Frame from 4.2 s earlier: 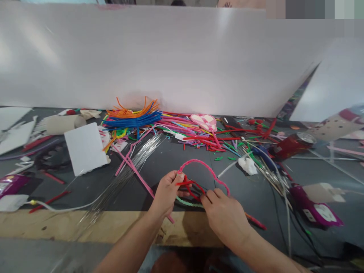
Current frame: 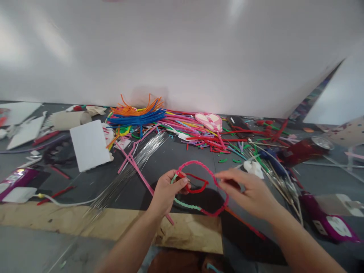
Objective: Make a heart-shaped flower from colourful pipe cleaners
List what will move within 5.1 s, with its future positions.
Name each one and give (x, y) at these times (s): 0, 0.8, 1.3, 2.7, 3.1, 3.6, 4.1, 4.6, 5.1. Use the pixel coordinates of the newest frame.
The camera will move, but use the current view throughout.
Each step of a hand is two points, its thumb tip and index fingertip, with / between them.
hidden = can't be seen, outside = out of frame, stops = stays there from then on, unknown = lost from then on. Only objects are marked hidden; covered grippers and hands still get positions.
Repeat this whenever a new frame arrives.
pink and mint pipe-cleaner heart frame: (200, 190) (199, 188) (209, 205) (210, 205) (210, 201) (211, 211) (205, 206) (204, 203) (196, 192)
red pipe cleaner: (197, 185) (193, 191) (201, 208) (217, 214) (218, 207) (222, 206) (222, 212) (223, 200) (195, 181)
left hand: (188, 178)/(184, 178) (187, 180)/(185, 181) (192, 189)/(187, 188) (194, 187)/(191, 188) (193, 182)/(192, 186) (194, 183)/(193, 189) (194, 182)/(192, 189) (194, 184)/(188, 184) (185, 175)/(183, 177)
right hand: (221, 181)/(213, 176) (205, 206)/(201, 204) (223, 183)/(220, 184) (195, 205)/(193, 200) (197, 189)/(197, 200) (203, 187)/(202, 196) (201, 197)/(197, 196) (210, 176)/(204, 175) (200, 193)/(189, 177)

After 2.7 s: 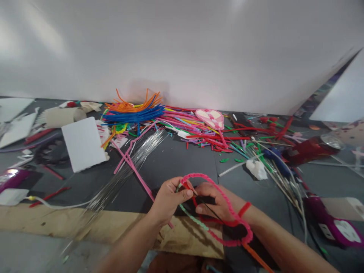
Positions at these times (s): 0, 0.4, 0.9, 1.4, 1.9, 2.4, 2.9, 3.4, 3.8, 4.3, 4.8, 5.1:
pink and mint pipe-cleaner heart frame: (212, 211) (212, 206) (213, 217) (206, 211) (205, 207) (196, 195) (196, 223) (188, 228) (190, 225) stops
red pipe cleaner: (219, 220) (221, 212) (224, 212) (224, 218) (226, 204) (195, 184) (201, 201) (210, 231) (209, 231) (215, 234) (215, 219) (215, 218)
left hand: (195, 191)/(191, 191) (193, 184)/(193, 189) (195, 185)/(193, 192) (194, 185)/(192, 191) (194, 186)/(189, 186) (185, 177)/(183, 179) (180, 193)/(185, 192) (188, 194)/(186, 200) (192, 191)/(190, 197) (200, 195)/(195, 202) (195, 193)/(194, 196) (195, 194)/(193, 198)
right hand: (195, 210)/(193, 203) (197, 193)/(198, 203) (204, 190)/(203, 199) (202, 201)/(198, 199) (212, 178)/(205, 176) (201, 197)/(189, 179) (194, 207)/(197, 215) (202, 210)/(202, 217) (210, 207)/(209, 214) (215, 212)/(211, 215) (226, 208)/(216, 200) (225, 208)/(217, 205)

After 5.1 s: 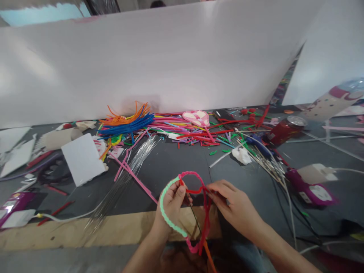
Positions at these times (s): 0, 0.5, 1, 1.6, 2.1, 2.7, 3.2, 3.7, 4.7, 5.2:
pink and mint pipe-cleaner heart frame: (185, 212) (191, 216) (190, 214) (181, 205) (179, 203) (183, 205) (185, 210) (187, 215) (188, 221) (191, 218)
red pipe cleaner: (205, 202) (209, 206) (204, 199) (204, 204) (202, 202) (193, 212) (185, 213) (192, 222) (214, 204) (214, 186)
left hand: (185, 184)/(185, 188) (190, 190)/(191, 196) (190, 188)/(190, 195) (179, 181)/(181, 187) (178, 180)/(179, 186) (181, 181)/(181, 187) (183, 185)/(183, 191) (185, 190)/(185, 199) (185, 196)/(187, 204) (189, 191)/(189, 200)
right hand: (213, 192)/(206, 190) (205, 195)/(197, 191) (204, 201)/(206, 211) (213, 212)/(211, 217) (210, 204)/(212, 215) (211, 225)/(205, 234) (200, 231)/(181, 230) (211, 209)/(200, 209) (245, 182)/(244, 180) (235, 187)/(230, 178)

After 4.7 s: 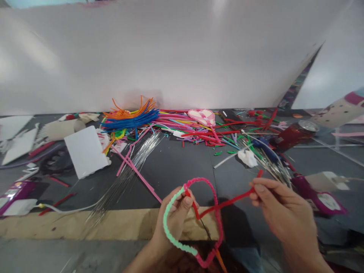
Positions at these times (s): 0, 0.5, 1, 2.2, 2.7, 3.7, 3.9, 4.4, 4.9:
pink and mint pipe-cleaner heart frame: (193, 221) (196, 218) (201, 225) (200, 223) (200, 225) (197, 222) (197, 222) (197, 221) (209, 228)
red pipe cleaner: (221, 206) (222, 187) (200, 210) (204, 205) (202, 206) (200, 216) (203, 215) (202, 241) (206, 234)
left hand: (191, 195)/(193, 204) (194, 190)/(194, 200) (198, 199)/(197, 209) (199, 205)/(200, 201) (200, 205)/(200, 208) (199, 205)/(197, 206) (200, 212)/(198, 207) (198, 212)/(198, 208) (217, 215)/(208, 217)
right hand: (255, 186)/(253, 183) (243, 190)/(239, 180) (209, 209)/(194, 191) (211, 204)/(207, 211) (210, 207)/(209, 217) (209, 231)/(198, 221) (208, 228)/(198, 218) (240, 232)/(221, 209) (209, 219)/(197, 199)

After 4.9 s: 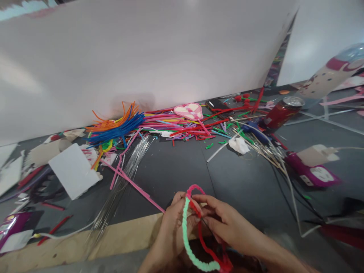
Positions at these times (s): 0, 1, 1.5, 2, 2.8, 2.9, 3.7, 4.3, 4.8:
pink and mint pipe-cleaner heart frame: (203, 230) (198, 229) (196, 225) (199, 227) (198, 227) (196, 225) (188, 220) (197, 228) (205, 232)
red pipe cleaner: (202, 235) (207, 218) (198, 218) (204, 228) (207, 236) (206, 234) (193, 238) (199, 241) (202, 241)
left hand: (209, 215)/(202, 217) (198, 208)/(198, 218) (197, 209)/(198, 215) (200, 216)/(199, 216) (201, 217)/(200, 217) (196, 214)/(195, 214) (192, 211)/(191, 207) (201, 217)/(199, 215) (207, 218)/(203, 221)
right hand: (205, 218)/(191, 199) (216, 220)/(211, 227) (209, 237)/(200, 226) (218, 250)/(206, 244) (217, 246)/(210, 245) (218, 246)/(207, 242) (214, 241)/(198, 232) (202, 221)/(199, 229) (200, 220)/(203, 231)

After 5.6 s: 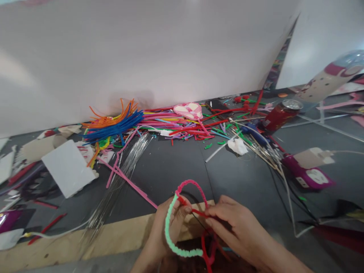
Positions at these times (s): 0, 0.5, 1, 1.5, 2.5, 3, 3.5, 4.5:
pink and mint pipe-cleaner heart frame: (189, 222) (190, 223) (192, 220) (193, 218) (194, 228) (190, 217) (190, 213) (190, 211)
red pipe cleaner: (202, 215) (205, 214) (193, 220) (193, 208) (207, 226) (206, 216) (194, 227) (190, 214)
left hand: (190, 205)/(189, 214) (190, 205)/(190, 213) (191, 202)/(192, 209) (197, 214)/(196, 209) (200, 218)/(203, 221) (193, 205)/(192, 209) (188, 201)/(188, 206) (192, 197)/(190, 203)
right hand: (208, 218)/(207, 226) (215, 215)/(210, 223) (205, 240)/(194, 230) (205, 235)/(193, 220) (209, 216)/(205, 226) (223, 222)/(223, 230) (209, 253)/(201, 253) (199, 240)/(194, 232)

